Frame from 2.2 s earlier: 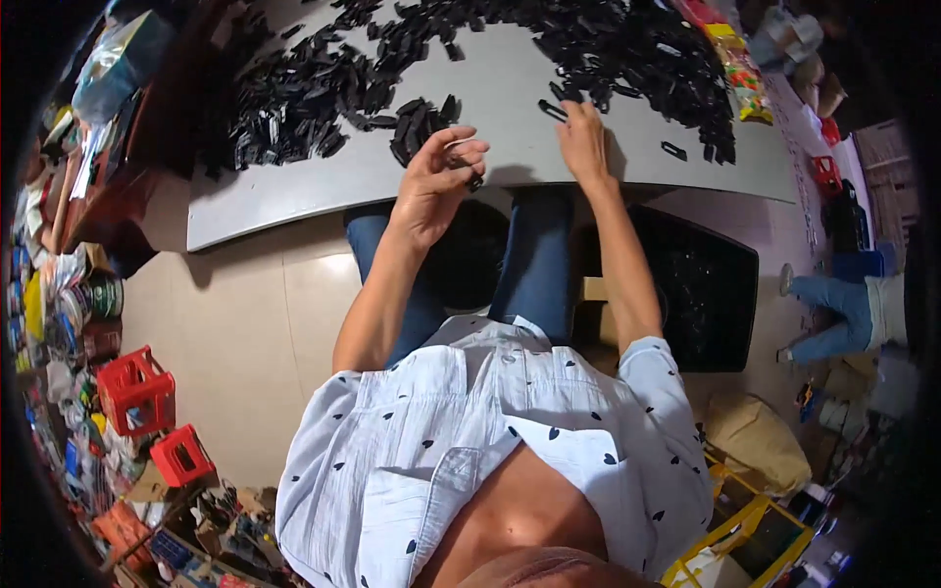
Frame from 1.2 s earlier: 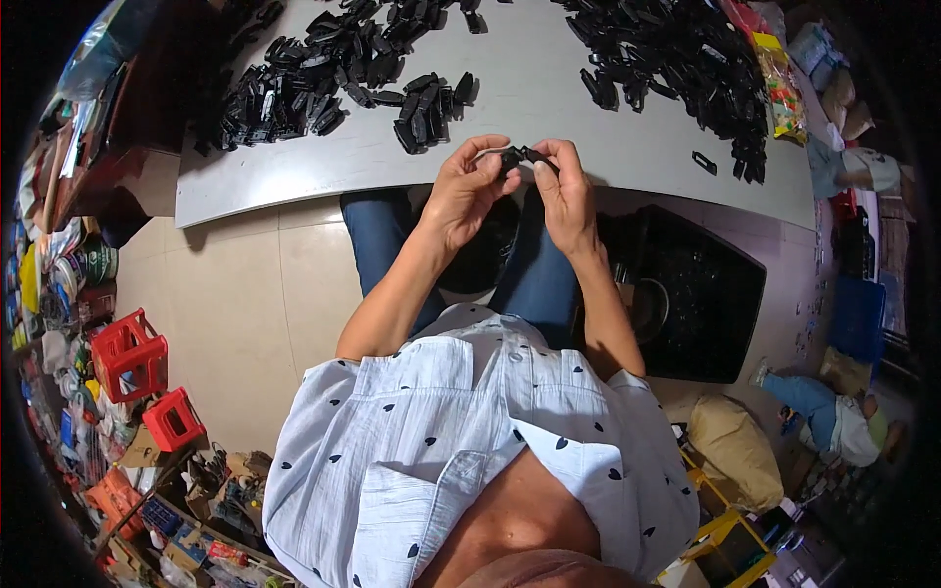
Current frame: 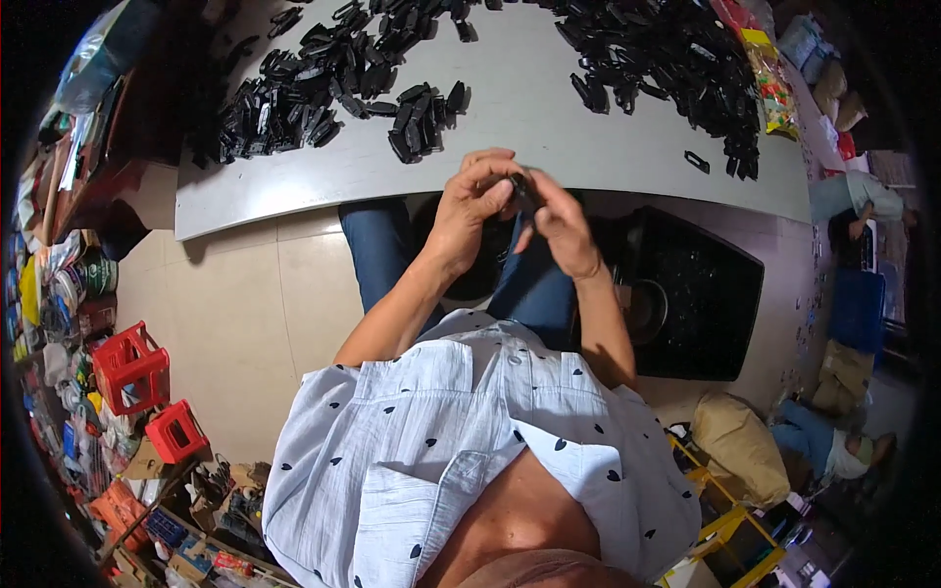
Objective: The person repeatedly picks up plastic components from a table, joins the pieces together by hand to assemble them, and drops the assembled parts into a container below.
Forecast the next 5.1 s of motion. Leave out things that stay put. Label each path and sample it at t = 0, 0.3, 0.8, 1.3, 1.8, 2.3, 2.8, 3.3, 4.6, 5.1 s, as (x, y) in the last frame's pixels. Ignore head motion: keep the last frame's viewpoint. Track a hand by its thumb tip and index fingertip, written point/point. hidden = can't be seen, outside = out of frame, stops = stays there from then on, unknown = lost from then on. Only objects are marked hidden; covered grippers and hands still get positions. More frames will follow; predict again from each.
black plastic clip cover: hidden hidden hidden (498, 99) (521, 132) (520, 149) (517, 150) hidden hidden hidden
black slotted plastic clip frame: hidden hidden hidden (594, 89) (565, 133) (545, 146) (528, 150) hidden hidden hidden
black slotted plastic clip frame: hidden hidden hidden hidden hidden hidden hidden hidden (528, 222) (542, 203)
left hand: (509, 185)/(516, 176) (500, 189)/(514, 185) (455, 96)/(446, 88) (511, 108)/(505, 98) (523, 125)/(536, 117) (514, 128)/(527, 149) (516, 132)/(510, 157) (506, 133)/(499, 161) (414, 164)/(403, 130) (396, 145)/(394, 135)
right hand: (534, 209)/(511, 175) (501, 217)/(485, 204) (581, 90)/(603, 88) (587, 89)/(593, 87) (558, 133)/(556, 139) (543, 146)/(555, 144) (536, 171)/(543, 162) (516, 175)/(523, 166) (521, 232)/(513, 216) (534, 198)/(529, 208)

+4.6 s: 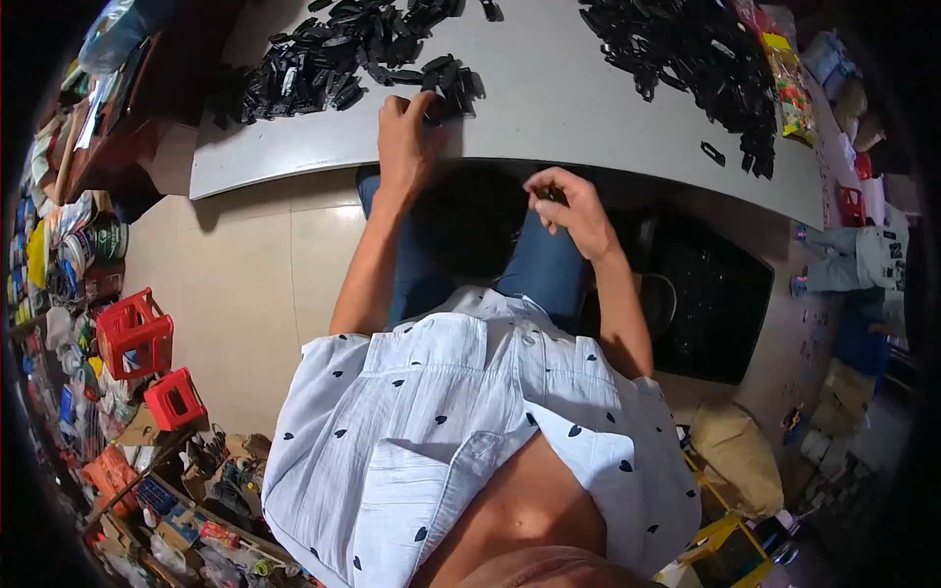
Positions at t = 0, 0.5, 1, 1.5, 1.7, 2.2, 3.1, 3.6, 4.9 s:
black slotted plastic clip frame: (550, 193) (564, 174) (537, 141) (519, 149) (529, 161) (513, 186) hidden hidden hidden
black plastic clip cover: hidden (415, 103) (507, 141) (512, 146) (517, 149) (510, 182) hidden hidden hidden
black plastic clip cover: hidden hidden hidden hidden hidden hidden (487, 151) (511, 163) (512, 163)
black slotted plastic clip frame: hidden hidden hidden hidden hidden hidden (554, 145) (557, 134) (531, 162)
left hand: (440, 129)/(432, 95) (425, 108)/(423, 98) (502, 125)/(517, 139) (508, 135)/(514, 151) (505, 133)/(519, 136) (432, 85)/(418, 79) (479, 130)/(502, 144) (504, 140)/(527, 159) (507, 142)/(521, 160)
right hand: (542, 202)/(535, 186) (557, 168)/(552, 178) (529, 139)/(539, 135) (521, 166)/(530, 161) (536, 170)/(530, 156) (510, 204)/(527, 212) (548, 146)/(530, 142) (554, 125)/(552, 111) (529, 165)/(536, 153)

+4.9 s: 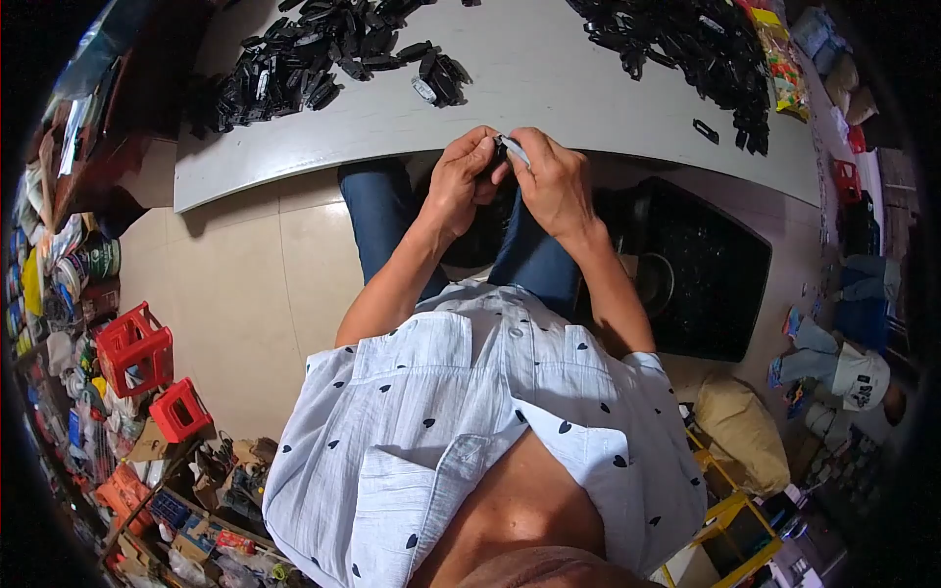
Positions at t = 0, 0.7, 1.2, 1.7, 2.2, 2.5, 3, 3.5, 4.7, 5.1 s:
black plastic clip cover: (496, 153) (496, 150) (496, 162) (497, 189) hidden hidden hidden hidden hidden hidden
black slotted plastic clip frame: (515, 150) (503, 153) (502, 167) (503, 191) hidden hidden hidden hidden hidden hidden
black plastic clip cover: hidden hidden hidden hidden hidden hidden (479, 191) (497, 194) (499, 159) (501, 164)
black slotted plastic clip frame: (706, 131) (706, 131) (706, 131) (706, 131) (706, 131) (706, 131) (706, 131) (699, 125) (507, 159) (506, 171)
left hand: (489, 131)/(504, 149) (491, 138)/(498, 159) (484, 143)/(504, 139) (412, 111)/(423, 85) (533, 162)/(519, 174) (514, 175)/(495, 192) (482, 165)/(479, 187) (507, 190)/(516, 181) (499, 151)/(502, 172) (487, 144)/(511, 150)
right hand: (513, 153)/(520, 140) (510, 163)/(515, 162) (505, 171)/(492, 177) (498, 195)/(521, 208) (512, 187)/(529, 182) (499, 209)/(525, 203) (483, 207)/(508, 207) (706, 132)/(714, 126) (512, 182)/(518, 172) (506, 172)/(493, 177)

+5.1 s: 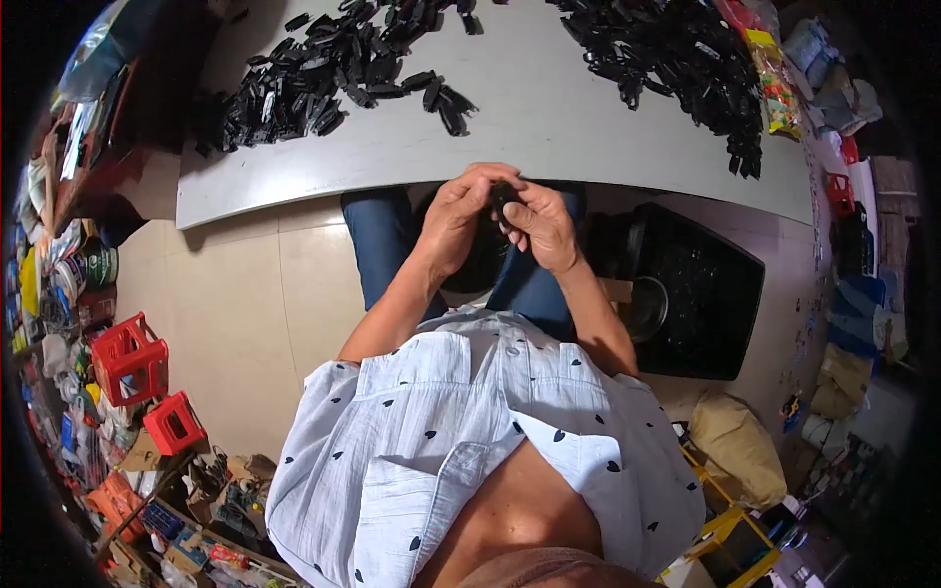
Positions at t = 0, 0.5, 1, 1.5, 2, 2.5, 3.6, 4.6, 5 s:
black plastic clip cover: hidden hidden hidden hidden (497, 92) (509, 123) (510, 126) (503, 157) (502, 159)
black slotted plastic clip frame: hidden hidden hidden (628, 44) (585, 82) (545, 110) (552, 116) (541, 145) (527, 163)
left hand: (489, 179)/(511, 183) (461, 124)/(464, 92) (469, 115)/(473, 103) (470, 110)/(476, 87) (511, 101)/(514, 86) (525, 127)/(516, 118) (520, 130)/(531, 119) (501, 140)/(513, 166) (498, 143)/(506, 171)
right hand: (506, 205)/(494, 209) (612, 87)/(616, 67) (568, 87)/(575, 70) (633, 42)/(628, 36) (610, 70)/(588, 63) (554, 105)/(536, 94) (537, 112)/(537, 110) (535, 148)/(538, 146) (523, 163)/(530, 150)

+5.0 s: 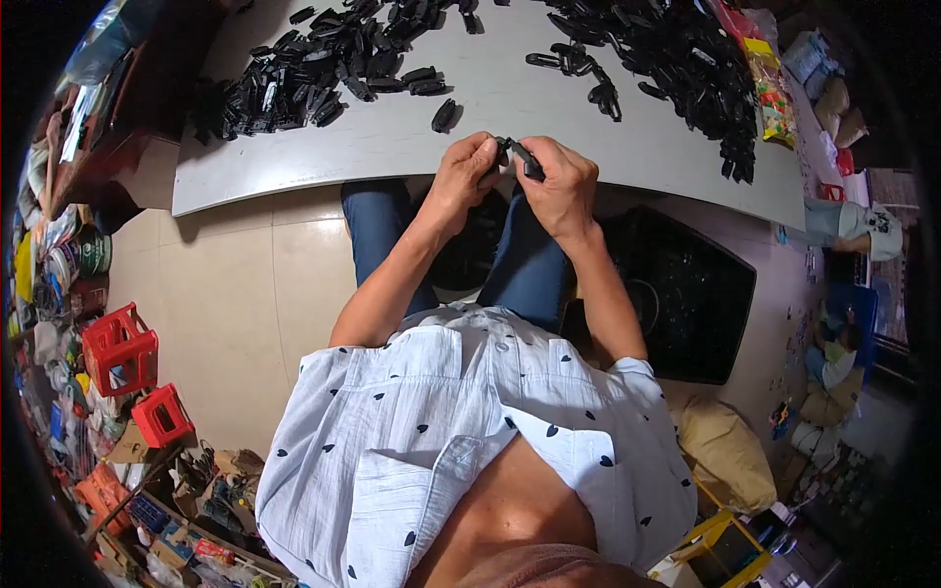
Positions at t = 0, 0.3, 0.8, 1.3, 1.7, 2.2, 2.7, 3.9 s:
black plastic clip cover: (498, 153) (499, 154) (512, 160) (486, 203) hidden hidden hidden hidden
black slotted plastic clip frame: (523, 157) (515, 165) (519, 164) (491, 208) hidden hidden hidden hidden
black plastic clip cover: (444, 115) (444, 115) (444, 115) (439, 105) (455, 131) (491, 159) (469, 147) (493, 163)
black slotted plastic clip frame: hidden hidden hidden hidden (533, 176) (516, 161) (506, 157) (517, 166)
left hand: (495, 137)/(502, 165) (499, 141)/(497, 166) (499, 140)/(519, 137) (432, 120)/(457, 103) (470, 144)/(472, 134) (502, 166)/(500, 171) (491, 149)/(488, 152) (489, 147)/(498, 160)
right hand: (519, 158)/(527, 145) (515, 166)/(519, 155) (511, 181)/(506, 162) (491, 223)/(501, 210) (522, 185)/(511, 172) (518, 167)/(500, 162) (532, 155)/(517, 158) (511, 165)/(521, 162)

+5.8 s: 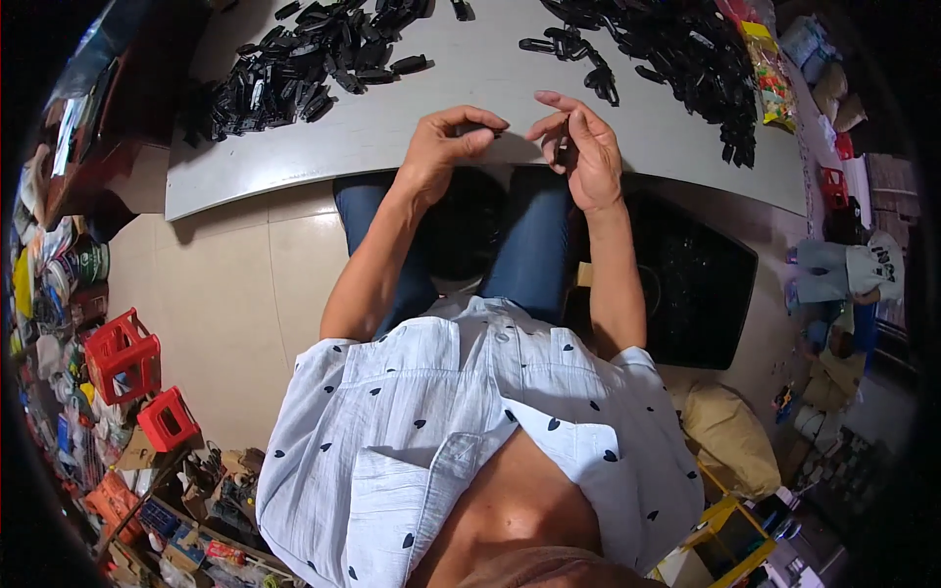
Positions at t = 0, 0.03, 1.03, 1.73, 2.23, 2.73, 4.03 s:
black plastic clip cover: (478, 131) (484, 131) (478, 144) (476, 148) (478, 153) (496, 154) hidden
black slotted plastic clip frame: (563, 151) (562, 152) (534, 136) (511, 141) (486, 153) (503, 161) hidden
black plastic clip cover: (410, 65) (410, 65) (410, 65) (410, 65) (410, 65) (410, 65) (475, 97)
left hand: (492, 140)/(496, 118) (495, 143)/(501, 120) (482, 132)/(492, 131) (467, 124)/(488, 151) (477, 135)/(479, 164) (483, 138)/(502, 148) (472, 89)/(489, 102)
right hand: (577, 111)/(544, 103) (573, 113)/(542, 105) (530, 135)/(521, 133) (502, 139)/(509, 137) (497, 155)/(503, 156) (507, 174)/(486, 151) (516, 93)/(518, 79)

